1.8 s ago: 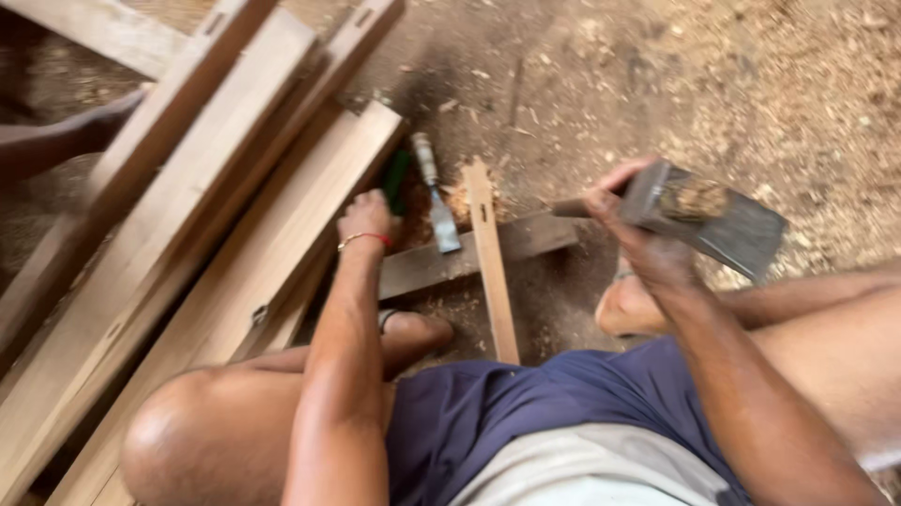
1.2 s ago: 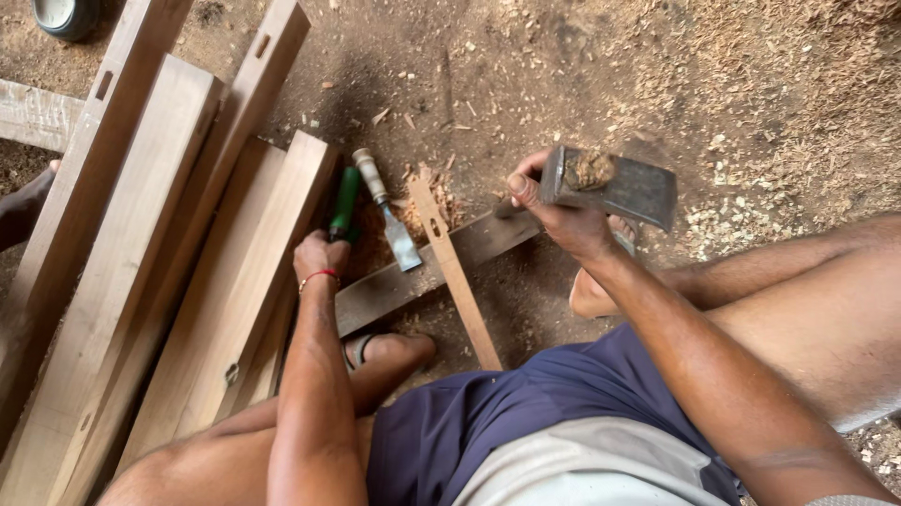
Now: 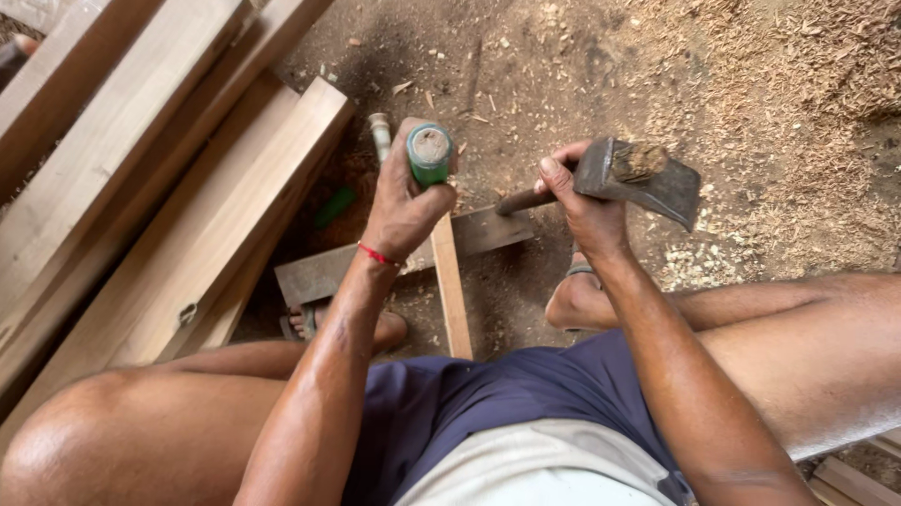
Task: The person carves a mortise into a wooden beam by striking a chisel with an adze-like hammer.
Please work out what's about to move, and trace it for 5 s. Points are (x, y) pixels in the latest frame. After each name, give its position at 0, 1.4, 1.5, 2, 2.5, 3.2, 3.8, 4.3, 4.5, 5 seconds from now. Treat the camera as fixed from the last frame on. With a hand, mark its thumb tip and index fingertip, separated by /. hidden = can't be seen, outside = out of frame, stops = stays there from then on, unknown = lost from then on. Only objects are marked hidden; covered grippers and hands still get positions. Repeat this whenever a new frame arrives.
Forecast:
adze-like hammer with wooden handle: (608, 174) (601, 174) (602, 174) (599, 173) (596, 186) (563, 187) (555, 176) (826, 156) (625, 103) (573, 158)
green-handled chisel: (429, 155) (391, 172) (394, 173) (428, 181) (433, 169) (468, 221) (416, 255) (434, 241) (437, 251) (437, 260)
left hand: (446, 188)/(444, 147) (453, 199)/(453, 179) (454, 201)/(454, 180) (477, 206)/(480, 179) (462, 196)/(462, 176) (481, 228)/(481, 185) (485, 241)/(485, 209) (496, 232)/(499, 189) (491, 235)/(496, 202) (503, 243)/(505, 213)
right hand: (545, 168)/(552, 165) (539, 170)/(545, 165) (538, 171)/(544, 165) (535, 170)/(542, 165) (528, 185)/(532, 183) (550, 210)/(559, 190) (553, 209)/(551, 183) (602, 180)/(606, 159) (583, 165)/(588, 145) (561, 210)/(546, 181)

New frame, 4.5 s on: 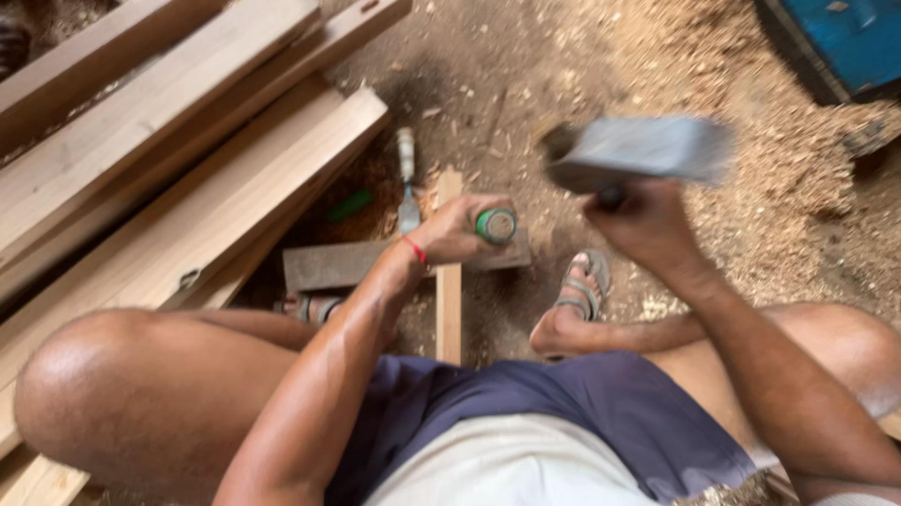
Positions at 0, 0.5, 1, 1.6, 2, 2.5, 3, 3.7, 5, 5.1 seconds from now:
adze-like hammer with wooden handle: (626, 157) (579, 195) (733, 251) (645, 223) (627, 230) (588, 266) stops
green-handled chisel: (493, 226) (488, 237) (498, 244) (488, 227) (471, 207) (466, 185) (485, 190) (478, 193) (468, 204) (477, 213)
left hand: (496, 253)/(504, 225) (505, 262)/(510, 236) (500, 270)/(506, 247) (493, 258)/(494, 239) (502, 222)/(492, 205) (512, 209)/(490, 199) (518, 207)/(502, 192) (509, 211)/(494, 197) (498, 230)/(489, 211) (501, 235)/(494, 214)
right hand: (587, 202)/(592, 187) (562, 237)/(554, 211) (610, 217)/(608, 226) (589, 217)/(586, 222) (560, 248)/(570, 240) (529, 261)/(535, 262) (528, 262)/(536, 268) (527, 261)/(535, 267) (523, 261)/(531, 263) (520, 260)/(530, 261)

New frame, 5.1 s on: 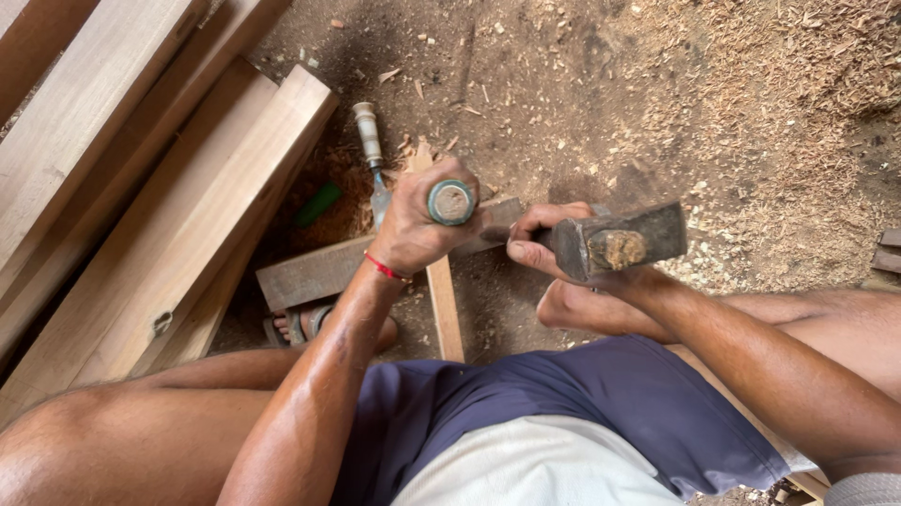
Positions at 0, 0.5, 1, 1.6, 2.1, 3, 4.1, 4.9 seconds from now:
adze-like hammer with wooden handle: (594, 245) (556, 219) (536, 212) (521, 204) (524, 203) (573, 228) (585, 241) (604, 212)
green-handled chisel: (450, 202) (443, 222) (437, 223) (431, 225) (438, 221) (450, 215) (445, 151) (448, 167)
left hand: (483, 224)/(470, 201) (489, 237)/(481, 188) (486, 246)/(478, 201) (477, 239)/(474, 196) (484, 243)/(484, 215) (479, 237)/(474, 208) (499, 165)/(474, 153) (498, 172)/(470, 170)
right hand: (509, 249)/(523, 246) (532, 226)/(544, 207) (523, 229)/(538, 212) (518, 231)/(534, 216) (520, 234)/(537, 221) (517, 234)/(537, 222) (511, 237)/(528, 234) (525, 218)/(539, 222)

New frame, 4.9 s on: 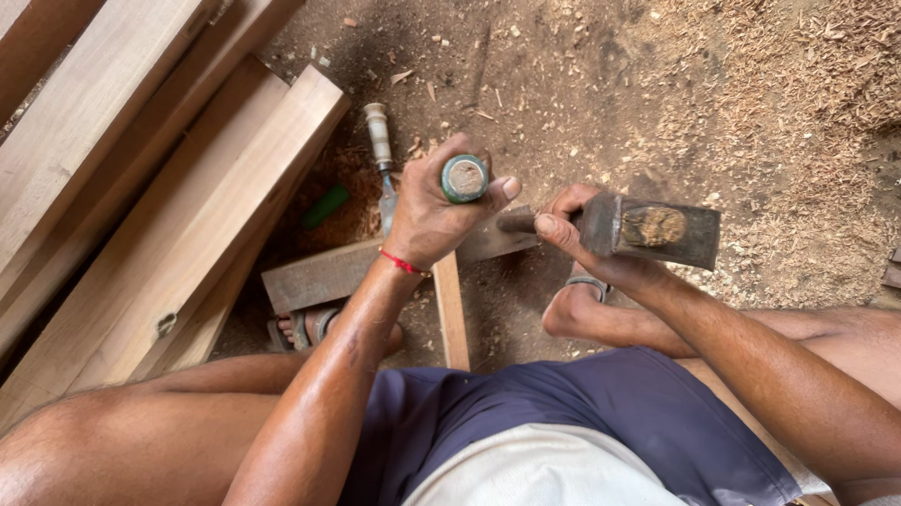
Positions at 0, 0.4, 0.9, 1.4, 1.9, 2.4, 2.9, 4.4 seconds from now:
adze-like hammer with wooden handle: (619, 228) (619, 228) (609, 242) (598, 254) (596, 247) (653, 192) (636, 226) (558, 207)
green-handled chisel: (465, 179) (464, 177) (474, 191) (467, 192) (487, 207) (478, 211) (469, 219) (463, 233)
left hand: (515, 185)/(486, 182) (515, 185)/(485, 179) (519, 208)/(496, 191) (516, 202)/(488, 187) (526, 222)/(503, 204) (509, 223)/(493, 202) (514, 242)/(500, 200) (498, 243)/(493, 198)
right hand: (539, 230)/(553, 235) (537, 229)/(551, 234) (526, 244)/(543, 246) (523, 277)/(513, 251) (519, 257)/(528, 246) (558, 227)/(572, 219) (562, 246)/(572, 220) (540, 240)/(548, 216)

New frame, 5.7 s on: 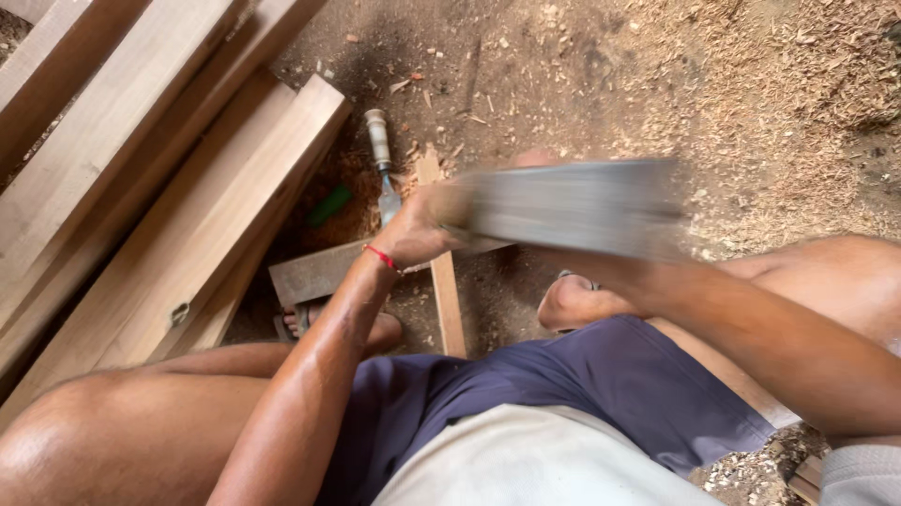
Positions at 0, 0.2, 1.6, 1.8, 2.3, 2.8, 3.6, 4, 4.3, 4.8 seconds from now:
adze-like hammer with wooden handle: (563, 207) (522, 194) (587, 229) (583, 225) (589, 235) (588, 236) (606, 207) (598, 212) (593, 201) (588, 197)
green-handled chisel: (454, 230) (455, 231) (448, 207) (452, 199) (455, 224) (460, 224) (460, 231) (470, 234) (476, 258) (465, 265)
left hand: (479, 236)/(482, 208) (479, 238)/(481, 213) (489, 204)/(464, 203) (491, 196)/(467, 199) (499, 218)/(474, 214) (501, 222)/(476, 217) (503, 227)/(479, 224) (508, 221)/(481, 220) (507, 270)/(494, 259) (504, 303)/(496, 293)
right hand: (488, 225)/(510, 212) (496, 220)/(520, 209) (504, 232)/(519, 232) (504, 226)/(520, 234) (508, 224)/(522, 232) (510, 225)/(525, 233) (523, 203)/(538, 207) (516, 209)/(530, 211) stops

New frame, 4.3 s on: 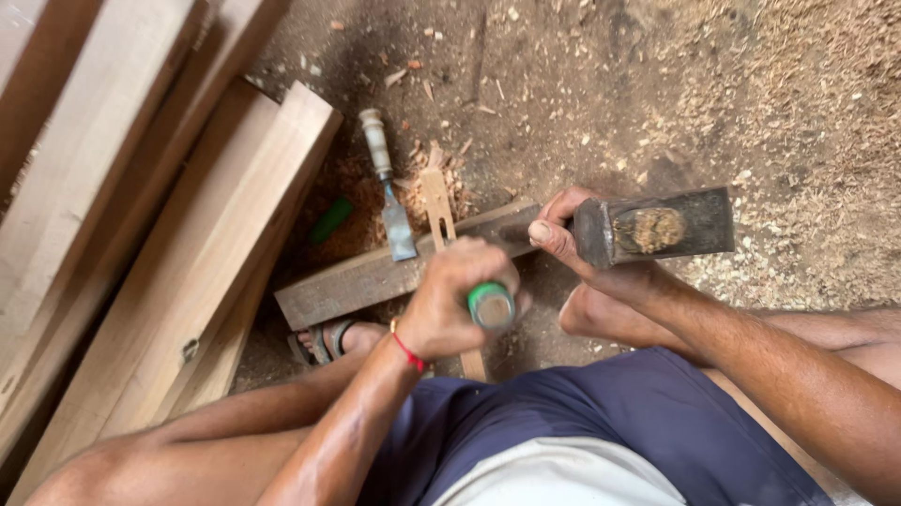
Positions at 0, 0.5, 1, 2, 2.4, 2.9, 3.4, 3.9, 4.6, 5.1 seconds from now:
adze-like hammer with wooden handle: (622, 231) (615, 219) (615, 227) (611, 225) (607, 219) (600, 223) (594, 244) (355, 227) (424, 239) (402, 229)
green-handled chisel: (487, 302) (475, 305) (470, 211) (367, 226) (361, 233) (361, 245) (357, 269) (359, 278) (376, 257) hidden
left hand: (524, 313)/(509, 305) (521, 344)/(511, 338) (510, 228)/(488, 214) (420, 210)/(392, 210) (412, 220)/(384, 219) (383, 243)/(354, 236) (367, 285)/(333, 264) (397, 283)/(362, 259) (424, 250)/(399, 225) (434, 234)/(419, 210)
right hand: (529, 241)/(545, 236) (531, 231)/(544, 229) (535, 240)/(546, 241) (524, 237)/(541, 241) (518, 233)/(535, 232) (514, 240)/(534, 240) (500, 268)/(520, 261) (402, 249)/(388, 235) (416, 250)/(403, 227) (452, 220)/(453, 224)

